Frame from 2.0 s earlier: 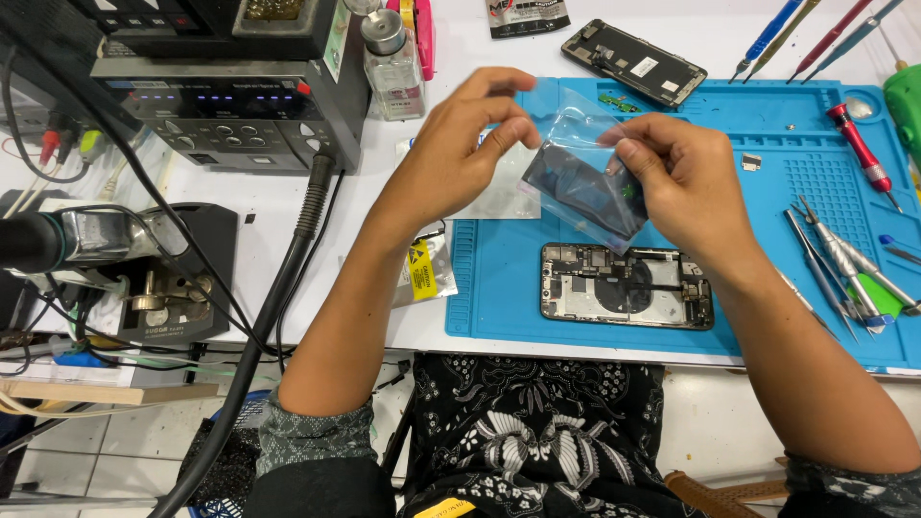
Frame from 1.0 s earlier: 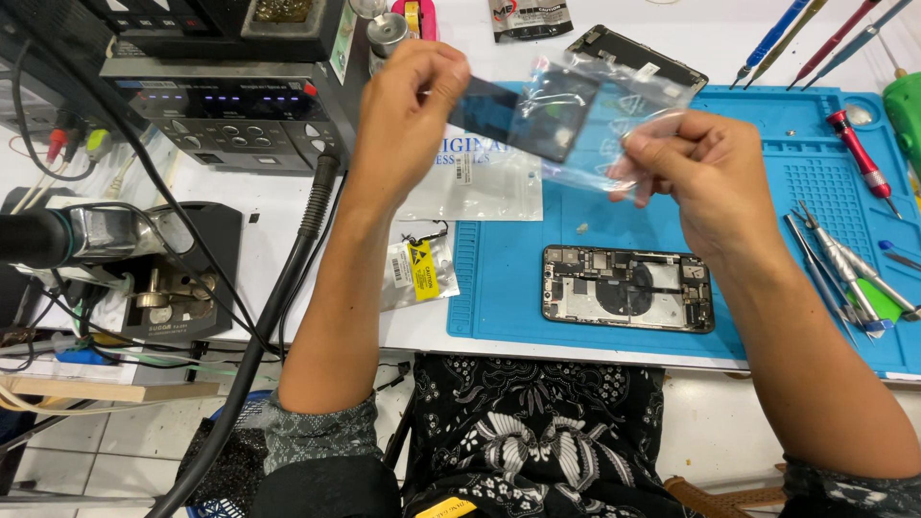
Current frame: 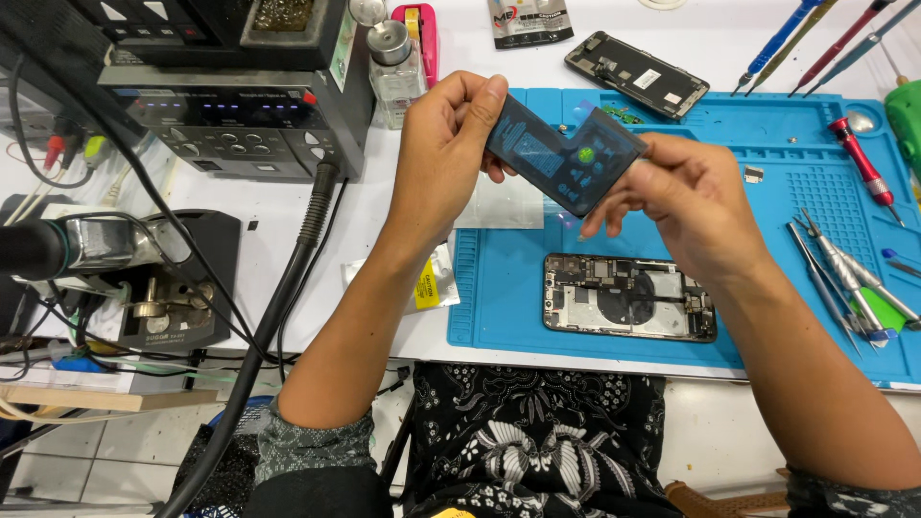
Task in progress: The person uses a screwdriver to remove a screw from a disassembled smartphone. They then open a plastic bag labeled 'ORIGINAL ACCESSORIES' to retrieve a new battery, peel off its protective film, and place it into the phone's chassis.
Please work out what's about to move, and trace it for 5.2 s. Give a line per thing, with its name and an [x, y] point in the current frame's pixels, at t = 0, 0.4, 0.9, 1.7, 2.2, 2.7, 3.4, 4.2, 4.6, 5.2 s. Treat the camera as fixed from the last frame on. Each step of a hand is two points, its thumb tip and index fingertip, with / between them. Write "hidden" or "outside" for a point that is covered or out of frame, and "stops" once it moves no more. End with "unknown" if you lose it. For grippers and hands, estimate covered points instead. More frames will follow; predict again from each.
black L-shaped phone battery: [558, 158] [581, 163] [588, 188] [585, 199] [581, 205] [584, 195] [593, 168] stops
left hand: [499, 79]/[503, 115] [537, 112]/[535, 117] [576, 174]/[571, 176] [577, 174]/[566, 175] [570, 175]/[564, 188] [569, 166]/[563, 176] [584, 160]/[590, 147] [583, 159]/[586, 177] [570, 144]/[582, 154] [590, 156]/[587, 161]
right hand: [625, 175]/[593, 182] [641, 150]/[640, 174] [636, 147]/[634, 173] [631, 156]/[621, 184] [627, 161]/[613, 184] [633, 154]/[617, 157] [643, 145]/[629, 153] [634, 180]/[631, 181] [653, 162]/[651, 166] [641, 180]/[645, 176]

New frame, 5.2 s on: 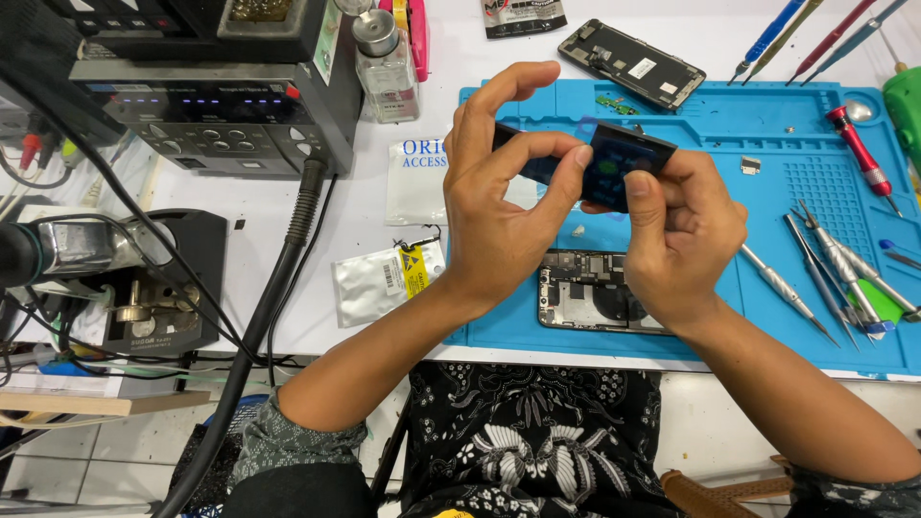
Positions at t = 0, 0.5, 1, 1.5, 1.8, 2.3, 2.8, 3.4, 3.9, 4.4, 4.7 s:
black L-shaped phone battery: [593, 167] [594, 165] [593, 175] [593, 165] [600, 167] [602, 171] [596, 216] [621, 284] [659, 291] stops
left hand: [584, 150]/[581, 156] [578, 153]/[579, 154] [580, 154]/[582, 170] [545, 152]/[584, 152] [590, 149]/[593, 159] [591, 151]/[596, 158] [583, 143]/[571, 83] [605, 257]/[616, 192] [645, 284]/[653, 266] [640, 283]/[641, 274] [624, 286]/[626, 288]
right hand: [636, 174]/[640, 170] [646, 163]/[638, 164] [637, 176]/[632, 174] [649, 165]/[644, 165] [648, 170]/[643, 165] [645, 181]/[649, 176] [641, 153]/[632, 175] [654, 271]/[663, 264] [664, 294]/[669, 278] [664, 298]/[669, 294] [663, 295]/[662, 293]

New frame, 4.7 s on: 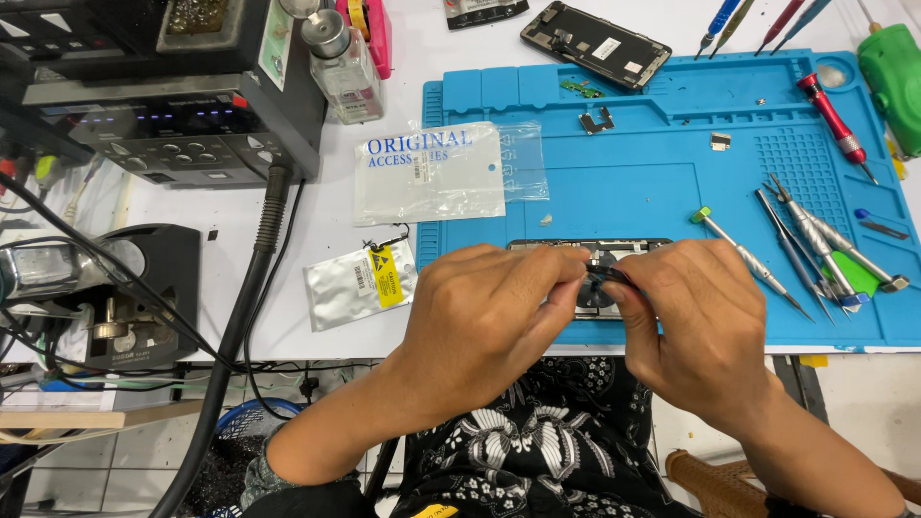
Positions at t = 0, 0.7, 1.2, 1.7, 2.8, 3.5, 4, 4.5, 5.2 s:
black L-shaped phone battery: [604, 275] [600, 289] [603, 313] [607, 302] [612, 300] [608, 305] [613, 298] stops
left hand: [569, 276]/[569, 278] [574, 256]/[592, 246] [585, 285]/[593, 286] [578, 274]/[583, 275] [577, 273]/[582, 274] [576, 287]/[590, 277] [595, 291]/[583, 276] [588, 276]/[586, 274] [589, 289]/[597, 283]
right hand: [614, 282]/[616, 280] [638, 281]/[650, 263] [631, 299]/[633, 296] [639, 289]/[646, 273] [637, 291]/[649, 271] [639, 299]/[647, 282] [644, 300]/[663, 275] stops

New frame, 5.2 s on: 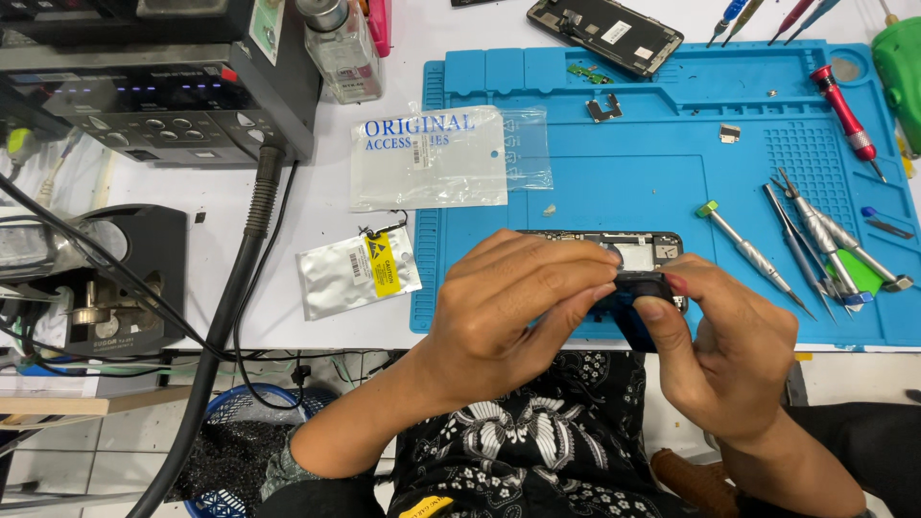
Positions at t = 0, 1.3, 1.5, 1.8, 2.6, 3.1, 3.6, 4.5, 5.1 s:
black L-shaped phone battery: [626, 296] [623, 298] [628, 299] [631, 302] [630, 302] [674, 260] [663, 269] [625, 280] [626, 274]
left hand: [602, 287]/[610, 281] [611, 274]/[604, 273] [613, 271]/[615, 272] [618, 273]/[618, 274] [623, 277]/[627, 276] [623, 277]/[611, 196] [634, 310]/[620, 255] [591, 313]/[586, 271] [588, 307]/[585, 269]
right hand: [649, 300]/[670, 278] [653, 295]/[675, 271] [658, 294]/[678, 273] [661, 297]/[681, 276] [660, 297]/[671, 277] [716, 245]/[726, 239] [688, 282]/[690, 251] [768, 269]/[764, 267] [770, 268]/[763, 272]

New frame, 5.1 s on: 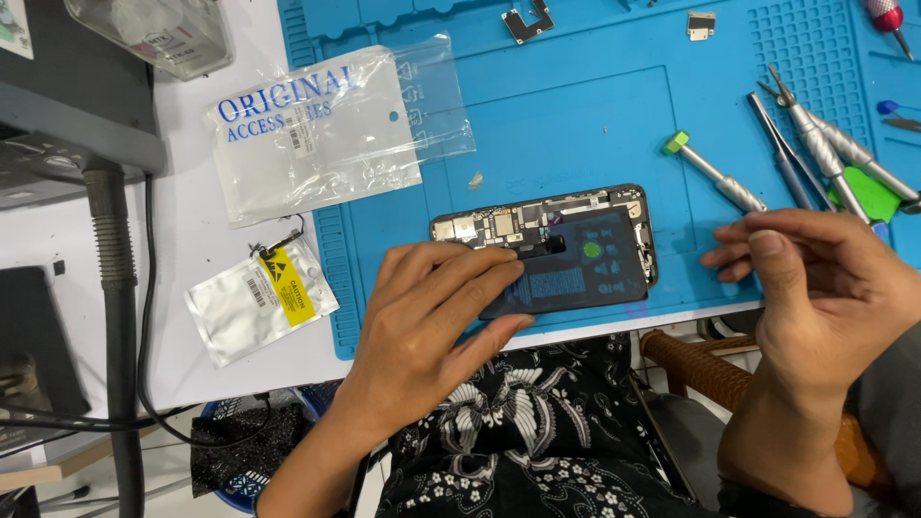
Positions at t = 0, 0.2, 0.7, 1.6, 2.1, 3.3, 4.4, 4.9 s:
right hand: [759, 219]/[750, 220] [759, 218]/[752, 222] [763, 216]/[752, 221] [651, 255]/[646, 254] [662, 244]/[661, 245] [672, 248]/[640, 247] [699, 243]/[639, 245] [688, 249]/[633, 240]

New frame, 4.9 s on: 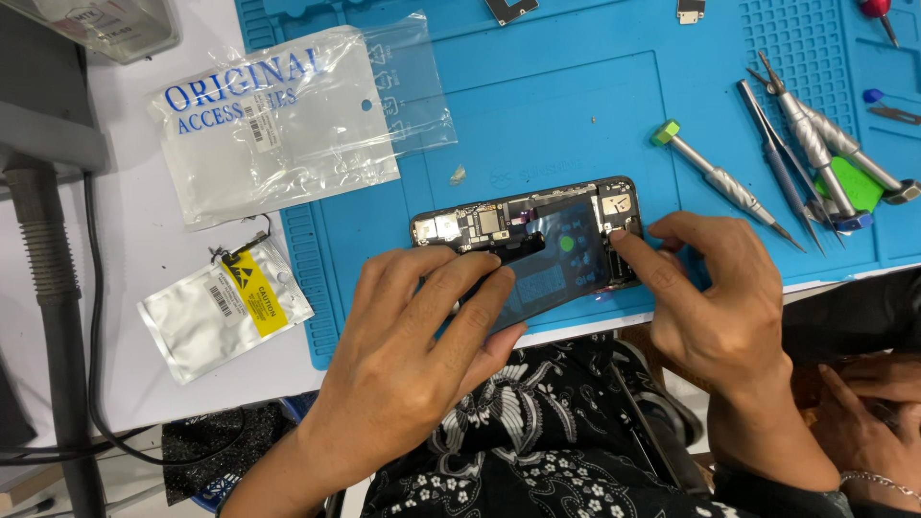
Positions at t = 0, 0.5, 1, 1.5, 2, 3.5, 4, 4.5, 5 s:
left hand: [525, 324]/[504, 281] [525, 323]/[506, 283] [520, 328]/[504, 287] [520, 331]/[502, 287] [514, 321]/[495, 282] [510, 317]/[496, 274] [511, 316]/[496, 272] [507, 315]/[495, 269] [504, 310]/[494, 268]
right hand: [674, 243]/[619, 236] [678, 243]/[623, 235] [680, 245]/[621, 235] [676, 249]/[615, 235] [698, 256]/[632, 236] [676, 253]/[616, 241] [685, 241]/[620, 230] [661, 235]/[629, 220] [562, 306]/[561, 228]

